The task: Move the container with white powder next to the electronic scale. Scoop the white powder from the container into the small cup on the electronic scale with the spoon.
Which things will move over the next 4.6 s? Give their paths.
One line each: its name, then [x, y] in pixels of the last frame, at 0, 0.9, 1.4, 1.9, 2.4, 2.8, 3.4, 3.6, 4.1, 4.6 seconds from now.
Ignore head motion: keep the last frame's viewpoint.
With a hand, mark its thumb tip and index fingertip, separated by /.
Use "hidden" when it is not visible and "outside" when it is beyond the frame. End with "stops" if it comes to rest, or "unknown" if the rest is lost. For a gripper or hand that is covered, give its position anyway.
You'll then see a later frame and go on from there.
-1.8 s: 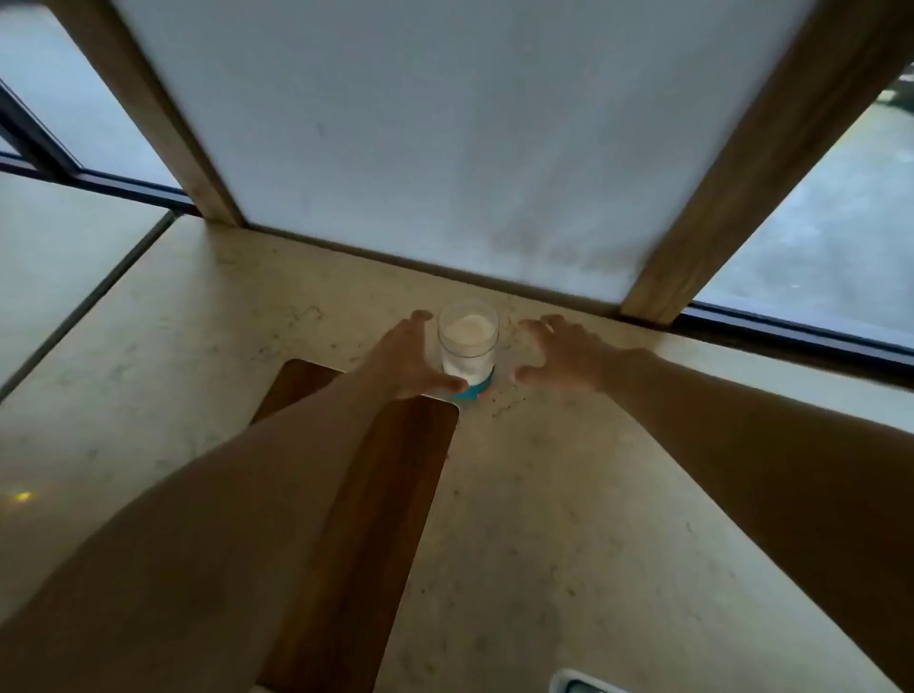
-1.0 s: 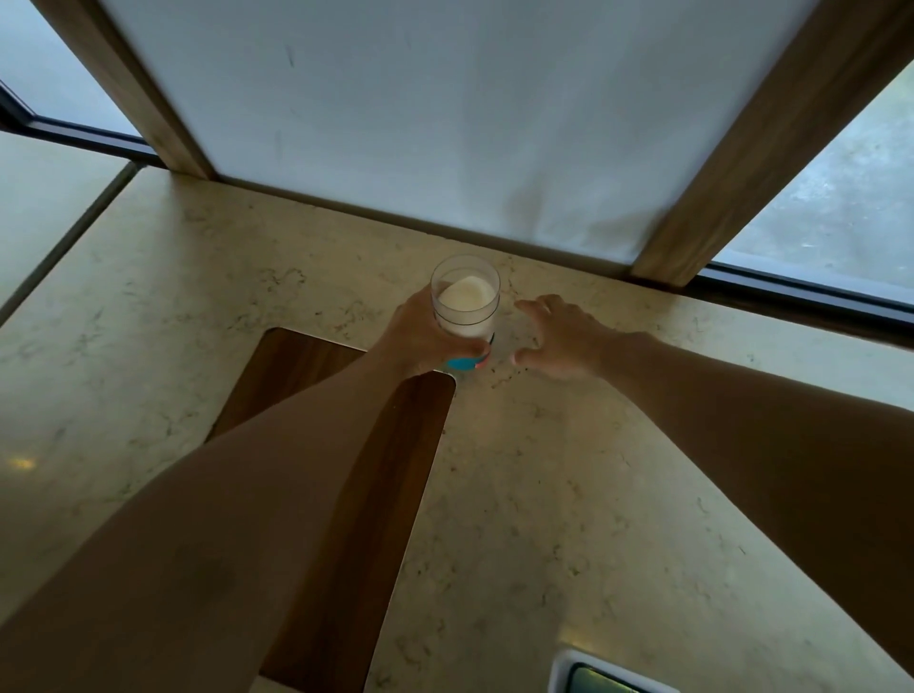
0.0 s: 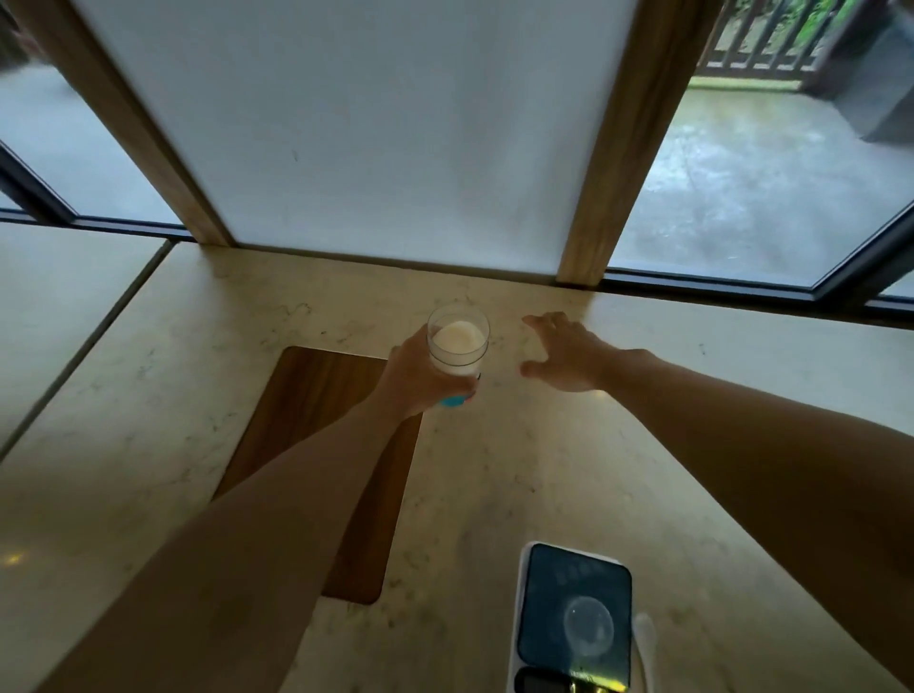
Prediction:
clear container of white powder with blue base: [457, 354] [488, 533] [490, 577] [489, 589] [489, 584] [485, 580] [493, 594] [500, 596] [506, 599] [507, 606]
white plastic spoon: [647, 650] [647, 650] [647, 650] [639, 652] [665, 630] [657, 577] [550, 569] [550, 571] [542, 588] [538, 602]
left hand: [480, 386]/[465, 335] [514, 574]/[493, 502] [515, 631]/[494, 543] [513, 641]/[496, 553] [514, 639]/[495, 550] [510, 639]/[490, 544] [512, 645]/[491, 549] [516, 648]/[495, 551] [514, 652]/[500, 555] [512, 662]/[504, 563]
right hand: [515, 370]/[525, 316] [613, 561]/[632, 501] outside outside outside [684, 631]/[676, 644] [629, 631]/[616, 630] [614, 628]/[609, 634] [602, 639]/[598, 647] [591, 636]/[579, 657]

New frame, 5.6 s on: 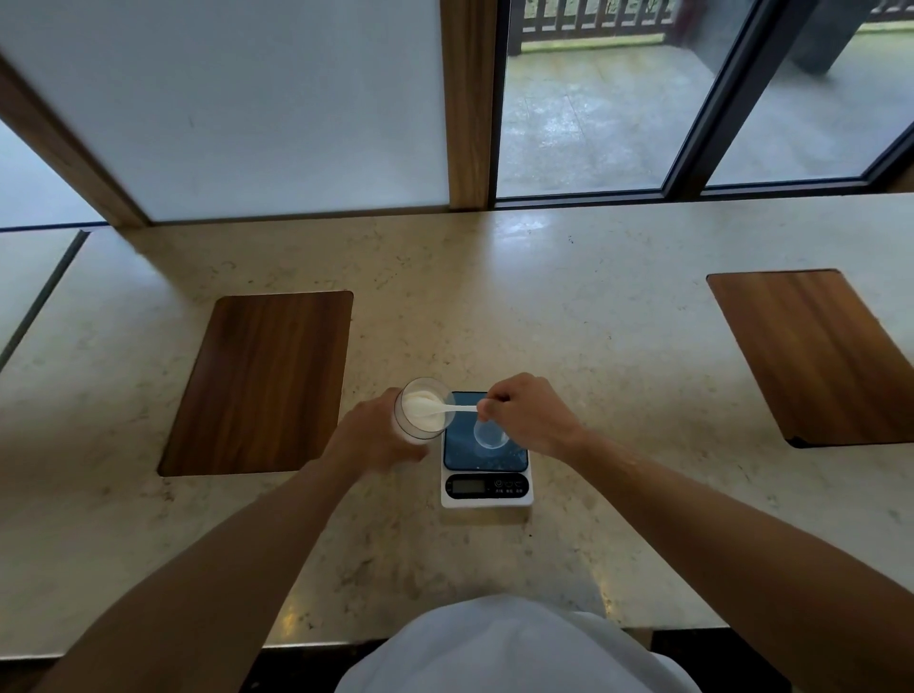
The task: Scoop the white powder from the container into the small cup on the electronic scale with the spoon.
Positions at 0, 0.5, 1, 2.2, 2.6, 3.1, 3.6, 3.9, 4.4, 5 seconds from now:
white plastic spoon: [453, 409] [469, 392] [507, 417] [515, 432] [519, 430] [519, 425] [521, 423] [519, 424] [509, 400] [457, 416]
right hand: [484, 400]/[480, 418] [510, 386]/[503, 403] [543, 413]/[536, 431] [542, 427]/[537, 443] [544, 423]/[540, 439] [544, 419]/[542, 434] [542, 428]/[546, 441] [542, 429]/[546, 442] [540, 400]/[538, 414] [483, 411]/[485, 420]

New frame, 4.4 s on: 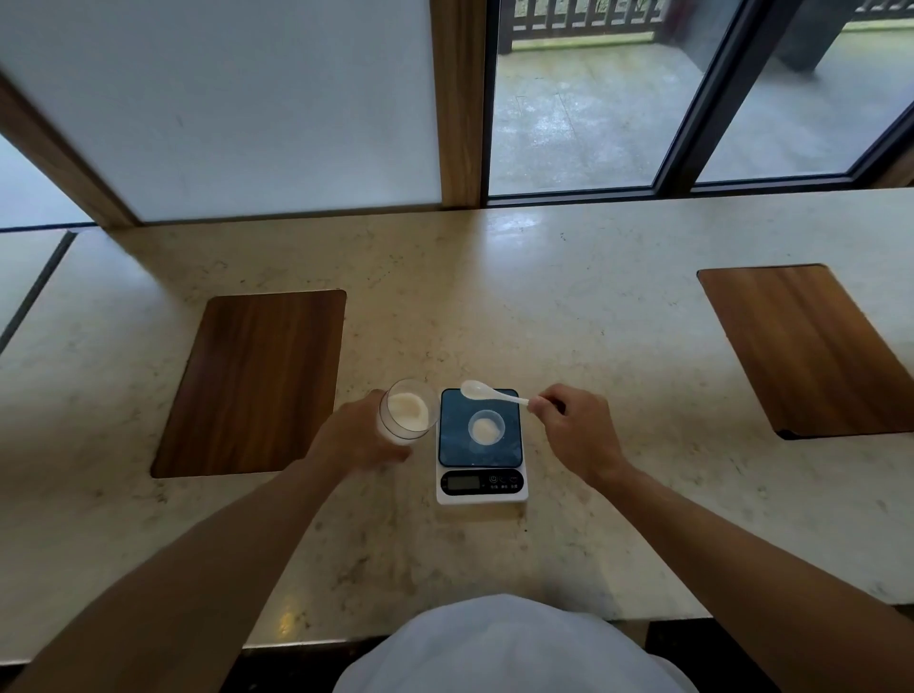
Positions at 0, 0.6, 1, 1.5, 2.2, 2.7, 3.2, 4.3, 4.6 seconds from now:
clear container of white powder with blue base: [404, 416] [413, 424] [415, 424] [418, 431] [421, 427] [422, 424] [420, 422] [411, 427] [410, 430]
white plastic spoon: [503, 396] [451, 412] [444, 417] [447, 432] [450, 428] [452, 422] [459, 417] [512, 428] [512, 429]
left hand: [413, 450]/[393, 400] [420, 460]/[401, 406] [422, 459]/[404, 405] [422, 464]/[409, 409] [424, 461]/[413, 406] [428, 460]/[414, 403] [431, 459]/[411, 405] [420, 463]/[402, 411] [420, 465]/[402, 413]
right hand: [534, 396]/[531, 409] [477, 408]/[479, 417] [466, 415]/[471, 425] [467, 420]/[474, 442] [469, 418]/[467, 439] [472, 413]/[469, 434] [489, 407]/[486, 423] [542, 425]/[539, 442] [538, 424]/[537, 441]

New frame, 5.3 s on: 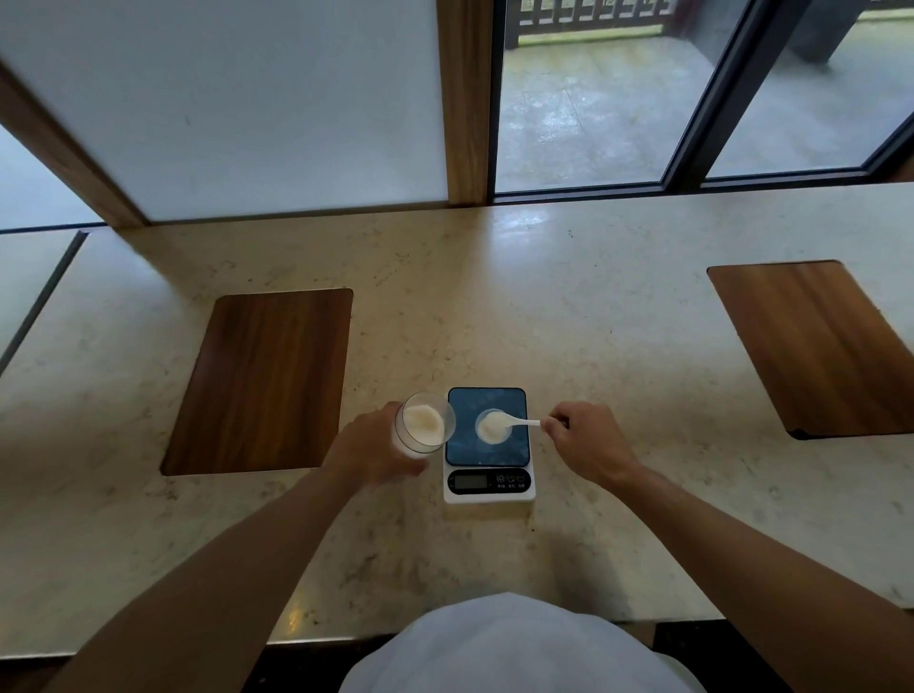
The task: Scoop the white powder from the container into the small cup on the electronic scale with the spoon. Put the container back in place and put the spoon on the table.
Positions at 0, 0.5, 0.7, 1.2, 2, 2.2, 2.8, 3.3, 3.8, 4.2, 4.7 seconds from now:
clear container of white powder with blue base: [421, 429] [421, 427] [418, 425] [414, 419] [402, 400] [396, 384] [367, 298] [357, 259] [350, 244] stops
white plastic spoon: [523, 421] [522, 415] [521, 417] [518, 419] [480, 370] [464, 356] [416, 300] [402, 270] [397, 267] stops
left hand: [430, 463]/[411, 409] [430, 461]/[410, 408] [429, 458]/[408, 408] [430, 451]/[405, 403] [426, 428]/[398, 380] [422, 412]/[390, 369] [392, 316]/[364, 283] [380, 271]/[348, 252] [374, 253]/[341, 235] [374, 251]/[341, 233] [373, 268]/[336, 249]
right hand: [545, 416]/[545, 427] [544, 418]/[546, 429] [543, 422]/[548, 433] [541, 424]/[545, 432] [508, 390]/[498, 398] [486, 376]/[480, 385] [431, 320]/[425, 325] [411, 288]/[406, 292] [407, 285]/[401, 288] stops

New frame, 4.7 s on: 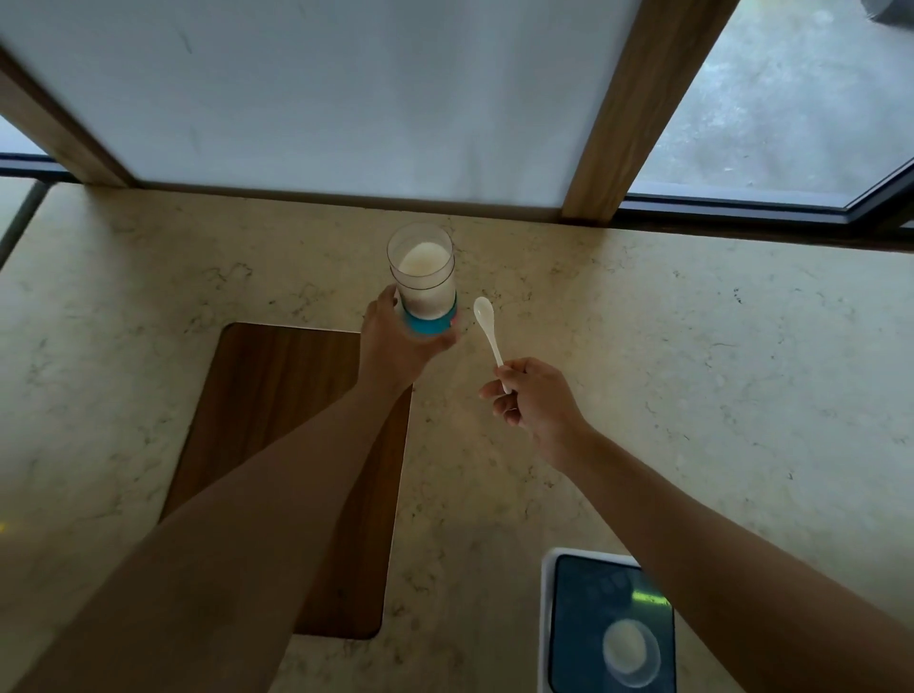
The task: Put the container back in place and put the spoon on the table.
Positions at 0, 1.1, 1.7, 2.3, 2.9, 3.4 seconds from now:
white plastic spoon: [493, 342] [717, 595] outside outside outside outside
left hand: [458, 331]/[403, 285] [583, 648]/[520, 520] outside/[526, 609] outside/[522, 624] outside/[530, 625] outside/[532, 603]
right hand: [502, 371]/[493, 375] [731, 644]/[721, 630] outside outside outside outside/[702, 689]

